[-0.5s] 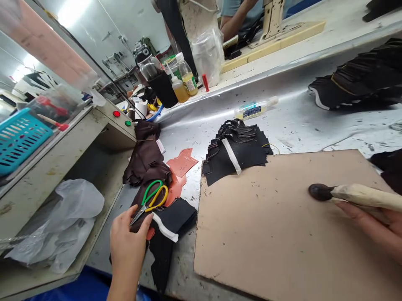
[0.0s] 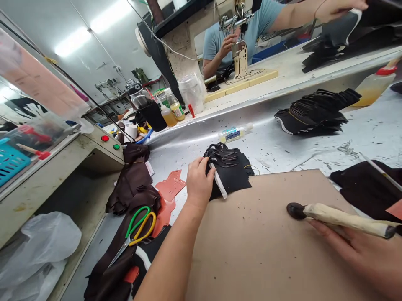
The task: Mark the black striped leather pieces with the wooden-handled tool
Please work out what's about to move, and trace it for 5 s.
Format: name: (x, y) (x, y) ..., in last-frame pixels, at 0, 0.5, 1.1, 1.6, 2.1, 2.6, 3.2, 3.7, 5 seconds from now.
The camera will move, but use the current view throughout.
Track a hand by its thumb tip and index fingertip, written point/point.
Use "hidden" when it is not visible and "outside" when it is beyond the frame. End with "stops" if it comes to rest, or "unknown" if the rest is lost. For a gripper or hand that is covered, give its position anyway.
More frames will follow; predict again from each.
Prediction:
wooden-handled hammer tool: (336, 218) (333, 216) (334, 212) (304, 242) (304, 240) (305, 242) (312, 242) (297, 245) (296, 251)
black leather piece with white stripe: (222, 179) (245, 215) (289, 283) (295, 297) (297, 293) (300, 293) (303, 296) (300, 297) outside
left hand: (212, 168)/(210, 160) (221, 193)/(225, 193) (266, 241)/(272, 244) (266, 244)/(270, 243) (265, 241)/(272, 243) (264, 240)/(271, 245) (266, 248)/(276, 247) (266, 249)/(276, 247) (262, 251)/(267, 249)
right hand: (315, 221)/(307, 211) (316, 220)/(308, 213) (317, 215)/(306, 208) (300, 246)/(285, 241) (298, 244)/(288, 242) (299, 245)/(288, 242) (294, 241)/(286, 243) (293, 246)/(282, 243) (289, 254)/(278, 245)

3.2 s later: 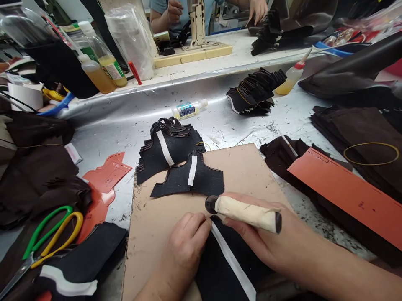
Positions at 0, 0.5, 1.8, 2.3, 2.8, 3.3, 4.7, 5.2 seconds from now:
wooden-handled hammer tool: (242, 212) (232, 217) (230, 224) (231, 222) (230, 220) (240, 225) (263, 192) (265, 187)
black leather piece with white stripe: (234, 261) (232, 263) (234, 267) (235, 266) (235, 266) (235, 266) hidden (73, 268)
black leather piece with white stripe: (192, 176) (192, 176) (192, 176) (192, 176) (192, 176) (192, 176) (192, 176) (210, 217)
left hand: (207, 228)/(216, 223) (207, 228)/(216, 224) (203, 232)/(208, 228) (200, 231)/(206, 225) (206, 240)/(212, 238) (204, 243)/(210, 237) (106, 215)/(105, 204) (213, 218)/(215, 205)
right hand: (229, 216)/(223, 219) (228, 220)/(220, 219) (225, 228)/(217, 222) (224, 227)/(216, 220) (224, 226)/(218, 225) (221, 229)/(212, 224) (249, 199)/(243, 194) (251, 194)/(243, 188)

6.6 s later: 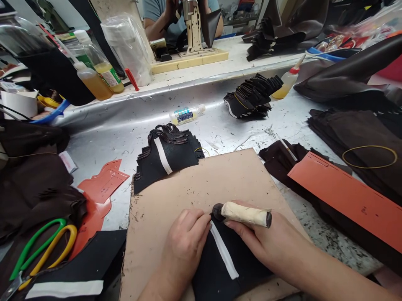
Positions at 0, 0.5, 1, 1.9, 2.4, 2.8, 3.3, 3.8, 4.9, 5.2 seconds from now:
wooden-handled hammer tool: (242, 214) (236, 207) (230, 209) (228, 214) (229, 211) (248, 217) (226, 215) (228, 217) (258, 191) (267, 183)
black leather piece with white stripe: (224, 252) (223, 252) (225, 254) (226, 256) (227, 256) (228, 256) (227, 259) (227, 260) (228, 265) (229, 274)
left hand: (206, 222)/(214, 217) (208, 225)/(215, 222) (205, 224)/(210, 220) (207, 232)/(213, 222) (204, 228)/(207, 223) (206, 234)/(213, 231) (203, 231)/(205, 225) (202, 234)/(211, 229) (198, 234)/(199, 245) (216, 236)/(213, 230)
right hand: (232, 218)/(223, 214) (224, 212)/(216, 215) (224, 215)/(219, 216) (223, 218)/(218, 223) (223, 217)/(219, 219) (222, 218)/(212, 218) (221, 224)/(219, 229) (221, 221)/(221, 227) unknown

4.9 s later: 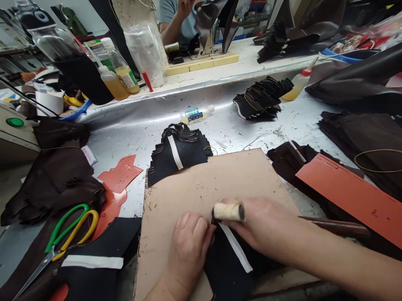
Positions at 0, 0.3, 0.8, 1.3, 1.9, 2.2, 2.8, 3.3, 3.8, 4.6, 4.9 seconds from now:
wooden-handled hammer tool: (266, 186) (275, 179) (272, 185) (269, 185) (264, 185) (264, 184) (259, 210) (261, 223) (267, 225) (256, 215) (254, 208)
black leather piece with white stripe: (236, 248) (238, 255) (92, 265) stops
black leather piece with white stripe: hidden hidden hidden hidden hidden hidden (219, 217) (219, 217) (234, 246) (253, 253) (253, 251)
black leather piece with white stripe: (175, 153) (175, 153) (175, 153) (178, 160) (178, 158) (195, 189) (232, 252) (173, 183) (185, 191) stops
left hand: (208, 223)/(208, 233) (224, 225)/(221, 220) (53, 260)/(40, 253) (169, 143)/(170, 135) (170, 145)/(170, 147) (195, 176)/(196, 175) (221, 234)/(227, 239) (162, 166)/(158, 160) (207, 214)/(211, 216) (221, 219)/(225, 222) (220, 217)/(226, 218)

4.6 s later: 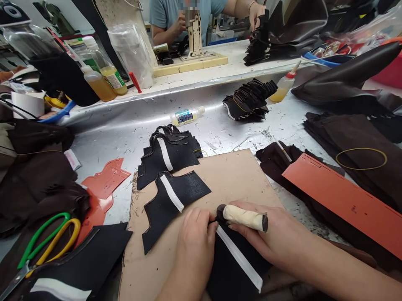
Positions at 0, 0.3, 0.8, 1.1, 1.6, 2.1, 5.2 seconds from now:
wooden-handled hammer tool: (242, 217) (240, 211) (244, 209) (241, 208) (235, 213) (241, 214) (268, 186)
black leather piece with white stripe: (239, 258) (238, 255) (238, 253) (238, 255) (239, 257) (239, 259) (245, 269)
left hand: (209, 223)/(213, 226) (209, 221)/(214, 222) (212, 227)/(220, 223) (211, 226)/(219, 223) (208, 230)/(216, 224) (211, 232)/(219, 227) unknown
right hand: (234, 220)/(228, 220) (234, 217)/(229, 219) (233, 212)/(225, 211) (231, 213)/(221, 210) (229, 216)/(224, 218) (229, 219)/(223, 220) (256, 190)/(254, 184)

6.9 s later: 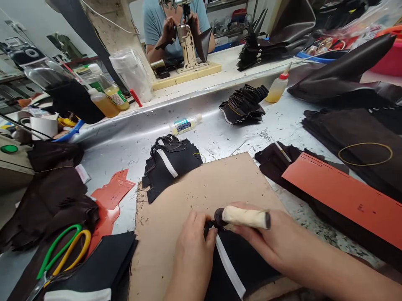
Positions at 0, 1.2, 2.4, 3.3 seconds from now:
wooden-handled hammer tool: (242, 217) (226, 219) (233, 225) (227, 228)
black leather piece with white stripe: (230, 264) (228, 264) (229, 270) (228, 273)
left hand: (209, 229)/(213, 225) (208, 229)/(213, 227) (207, 239)/(215, 232) (206, 242)/(215, 238)
right hand: (237, 221)/(226, 223) (223, 221)/(218, 224) (225, 230)/(216, 228) (223, 233)/(217, 234)

